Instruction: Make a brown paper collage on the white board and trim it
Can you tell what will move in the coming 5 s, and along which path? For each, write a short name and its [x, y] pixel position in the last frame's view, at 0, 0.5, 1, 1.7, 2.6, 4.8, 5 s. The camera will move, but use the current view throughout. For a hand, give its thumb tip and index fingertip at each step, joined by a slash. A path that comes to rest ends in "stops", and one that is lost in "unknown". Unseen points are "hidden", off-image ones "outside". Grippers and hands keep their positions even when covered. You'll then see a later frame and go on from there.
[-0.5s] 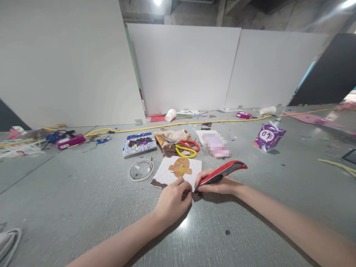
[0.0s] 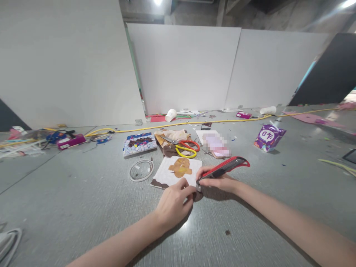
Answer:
red and black utility knife: [224, 168] [227, 173] [228, 176] [218, 173] [224, 169] [226, 187] [226, 186]
left hand: [189, 196]/[196, 195] [191, 196]/[197, 195] [190, 197]/[197, 196] [181, 193]/[189, 189] [189, 196]/[190, 181] [187, 194]/[189, 192] [188, 193]/[189, 192]
right hand: [200, 184]/[197, 182] [204, 188]/[200, 187] [204, 191]/[201, 191] [197, 192]/[195, 186] [199, 178]/[196, 179] [199, 191]/[196, 192] unknown

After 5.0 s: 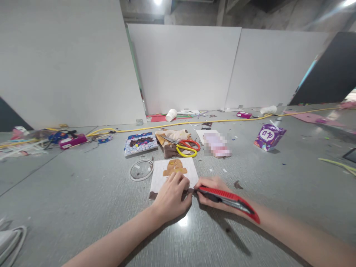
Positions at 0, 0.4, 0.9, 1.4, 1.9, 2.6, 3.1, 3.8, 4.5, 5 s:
red and black utility knife: [226, 185] [227, 184] [228, 198] [229, 198] [227, 202] [224, 195] [224, 201] [219, 171] [215, 172] [215, 170]

